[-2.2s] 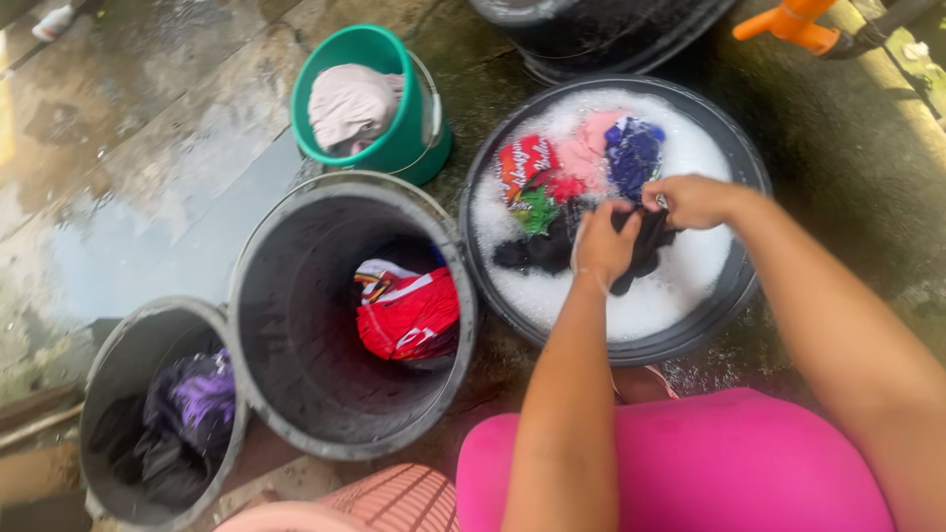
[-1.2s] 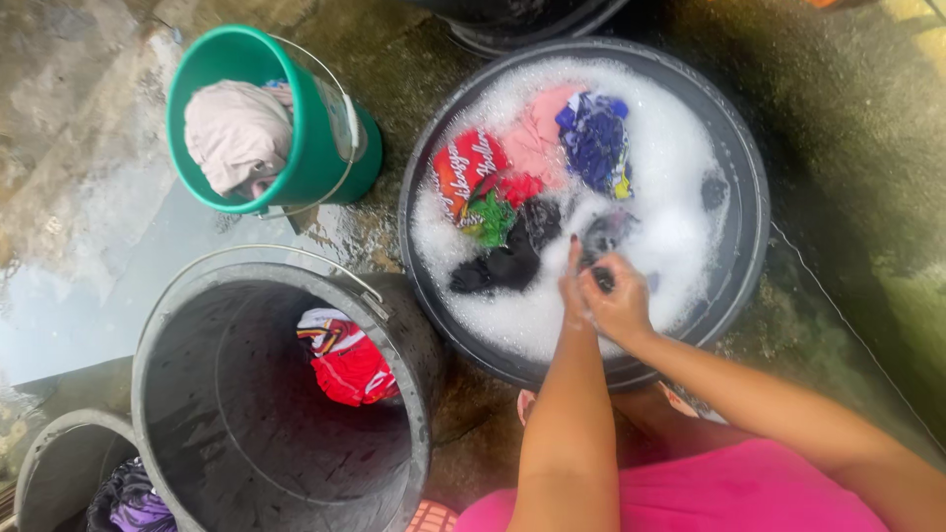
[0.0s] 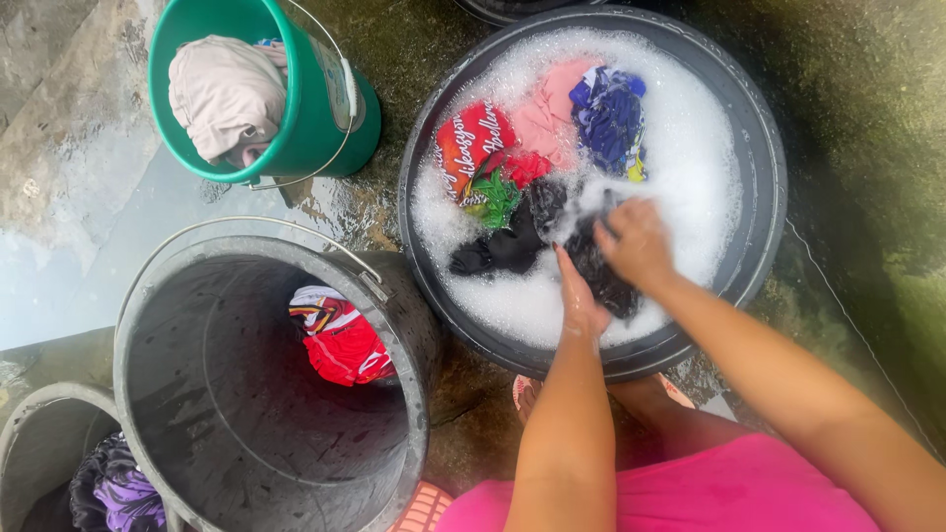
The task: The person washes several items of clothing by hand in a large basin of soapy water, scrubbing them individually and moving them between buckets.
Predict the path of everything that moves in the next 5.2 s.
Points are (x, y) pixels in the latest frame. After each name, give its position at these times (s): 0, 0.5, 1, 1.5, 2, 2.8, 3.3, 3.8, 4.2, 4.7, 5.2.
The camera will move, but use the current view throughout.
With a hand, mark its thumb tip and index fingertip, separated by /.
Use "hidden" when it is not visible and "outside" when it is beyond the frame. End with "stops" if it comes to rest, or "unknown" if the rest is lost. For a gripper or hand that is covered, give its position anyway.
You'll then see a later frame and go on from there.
black garment: (603, 263) (582, 261) (606, 268) (636, 231) (612, 267) (531, 225) (504, 245) stops
red and white jersey: (347, 349) (347, 349) (347, 349) (347, 349) (347, 349) (347, 349) (347, 349) (347, 349) (346, 363) (341, 367) (285, 401)
left hand: (564, 247)/(590, 245) (561, 251)/(590, 238) (581, 263)/(586, 257) (585, 266)/(590, 277) (575, 271)/(582, 277) (496, 245)/(506, 227) (433, 213)/(440, 187) (233, 364)/(256, 334) (250, 379)/(274, 354) (231, 384)/(254, 359) (228, 374)/(245, 348)
right hand: (601, 230)/(613, 225) (570, 300)/(581, 291) (620, 243)/(621, 210) (647, 238)/(653, 200) (631, 273)/(631, 253) (525, 257)/(521, 219) (443, 220)/(427, 199) (271, 342)/(265, 318) (368, 363)/(321, 313) (367, 336)/(320, 320) (250, 388)/(196, 349)

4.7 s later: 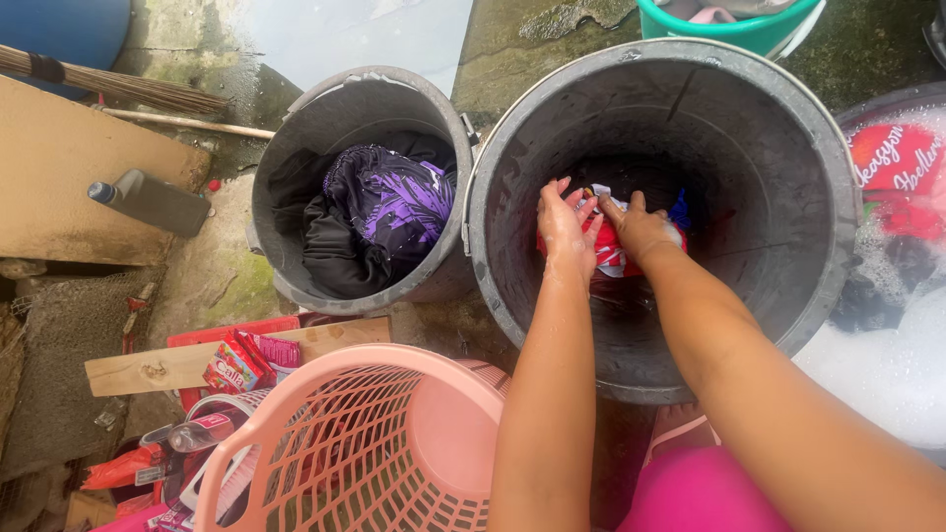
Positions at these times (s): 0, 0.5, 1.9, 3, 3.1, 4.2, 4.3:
red and white jersey: (618, 241) (671, 228) (887, 345) (888, 357) (913, 353) outside outside
left hand: (552, 182)/(565, 178) (627, 170)/(636, 161) (858, 378)/(846, 345) (841, 357)/(817, 353) (851, 357)/(829, 343) (887, 307)/(913, 330) (899, 320)/(915, 325)
right hand: (630, 234)/(601, 192) (650, 194)/(646, 129) (893, 343)/(917, 318) (942, 336)/outside outside (932, 353)/outside outside

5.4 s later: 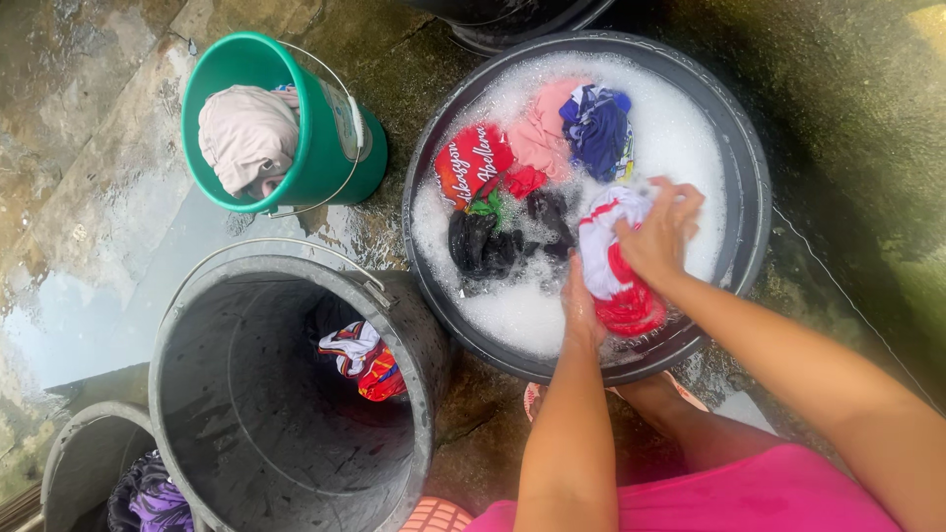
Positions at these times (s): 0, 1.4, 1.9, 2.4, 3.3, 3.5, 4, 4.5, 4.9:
red and white jersey: (619, 266) (648, 254) (678, 144) (664, 185) stops
black garment: hidden hidden hidden (286, 363) (341, 322) (343, 328) (309, 333) (615, 262) (613, 267)
left hand: (578, 258)/(593, 254) (599, 237)/(596, 234) (619, 182)/(616, 167) (492, 172)/(467, 134) (281, 355)/(287, 335) (275, 355)/(283, 333) (162, 356)/(211, 317) (576, 216)/(578, 215) (603, 320)/(600, 273)
right hand: (615, 230)/(646, 194) (649, 221)/(657, 190) (665, 123)/(682, 90) (482, 215)/(481, 180) (364, 321)/(351, 290) (369, 339)/(360, 311) (279, 336)/(281, 296) (602, 257)/(599, 227) (633, 273)/(634, 253)

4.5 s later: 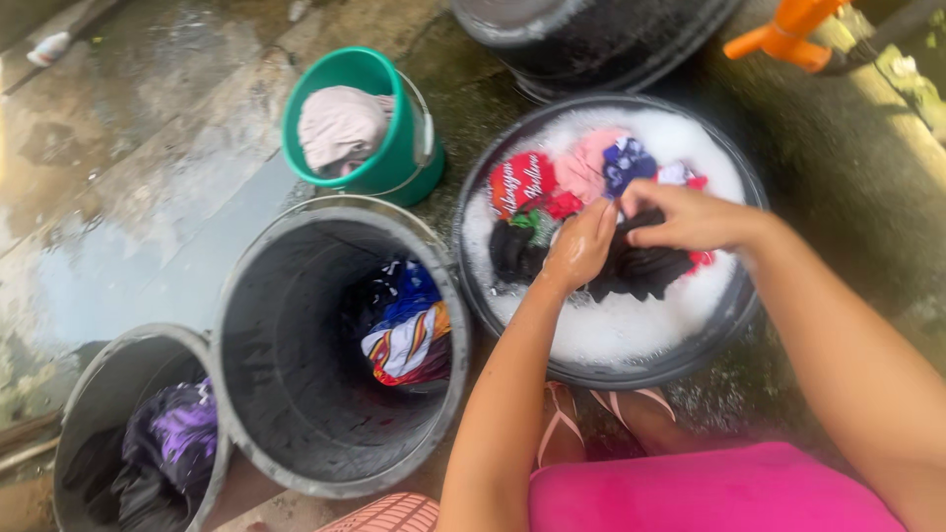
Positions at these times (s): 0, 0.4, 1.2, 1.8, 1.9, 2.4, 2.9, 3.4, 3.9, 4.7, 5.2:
black garment: (639, 259) (627, 290) (612, 287) (619, 277) (605, 292) (614, 289) (587, 297) (610, 290) (632, 263) (625, 302) (626, 282)
left hand: (612, 209)/(613, 212) (615, 329)/(616, 287) (597, 270)/(607, 271) (587, 282)/(603, 286) (591, 276)/(612, 276) (603, 290)/(592, 283) (585, 286)/(608, 282) (610, 311)/(598, 288) (629, 232)/(619, 236) (636, 318)/(621, 295) (592, 274)/(594, 285)
right hand: (631, 244)/(631, 220) (645, 299)/(647, 282) (605, 280)/(614, 267) (633, 285)/(628, 268) (617, 303)/(607, 284) (636, 283)/(639, 254) (583, 306)/(604, 289) (629, 304)/(636, 279) (660, 281)/(650, 280) (647, 324)/(642, 298) (649, 270)/(660, 249)

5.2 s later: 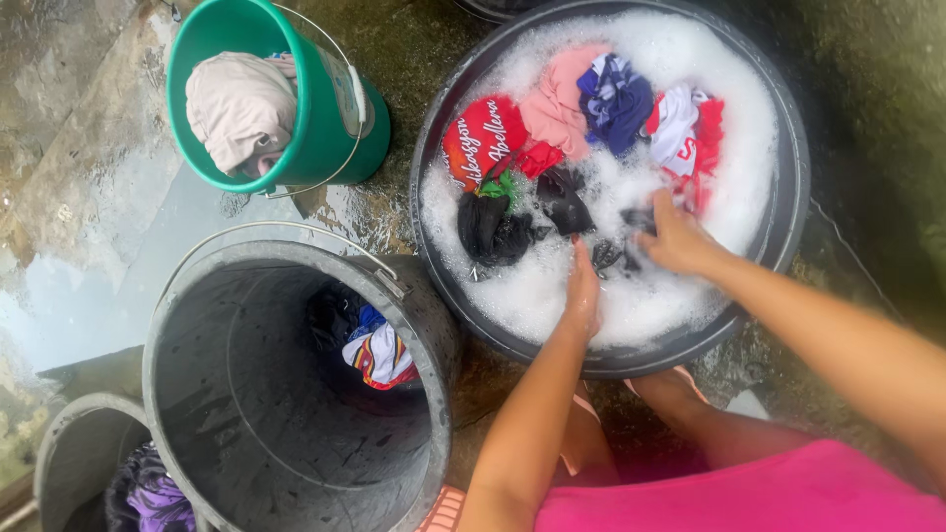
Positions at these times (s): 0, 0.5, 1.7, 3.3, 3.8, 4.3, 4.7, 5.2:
black garment: (621, 244) (578, 117) hidden hidden (560, 99) stops
orange, red and white striped jersey: (380, 356) (380, 356) (380, 356) (657, 89) (652, 232) (601, 254) (628, 232) (624, 220)
left hand: (580, 245)/(584, 252) (562, 165)/(517, 141) (291, 401)/(300, 375) outside (628, 238)/(619, 236) (596, 262)/(585, 245) (581, 227)/(609, 225) (622, 268)/(586, 242)
right hand: (646, 232)/(657, 204) (590, 109)/(615, 86) (357, 396)/(337, 361) outside (698, 186)/(702, 161) (636, 242)/(651, 231) (617, 275)/(634, 256) (633, 249)/(628, 222)

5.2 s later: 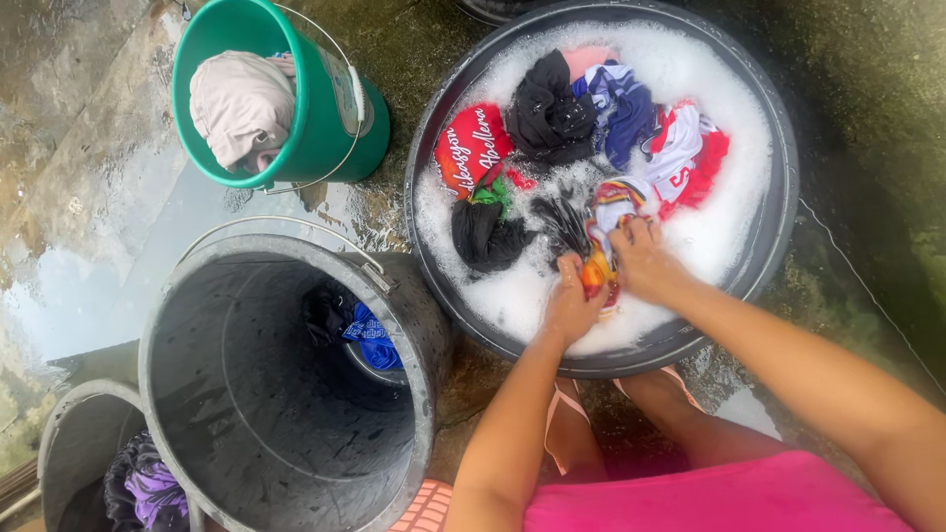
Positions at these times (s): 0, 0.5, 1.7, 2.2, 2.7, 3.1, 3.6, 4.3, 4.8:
orange, red and white striped jersey: (610, 236) (607, 269) (617, 235) (593, 257) (618, 246) (597, 239) (614, 264) (621, 247) (676, 258)
left hand: (606, 284)/(573, 257) (587, 276)/(578, 266) (575, 265)/(585, 264) (599, 249)/(619, 237) (582, 269)/(582, 263) (576, 231)/(621, 216) (583, 274)/(593, 284) (579, 271)/(573, 268) (588, 280)/(577, 267)
right hand: (620, 265)/(616, 238) (635, 261)/(634, 250) (623, 271)/(631, 223) (583, 298)/(591, 265) (625, 243)/(639, 191) (585, 285)/(593, 282) (634, 305)/(611, 250) (628, 262)/(631, 246) (678, 242)/(678, 231)

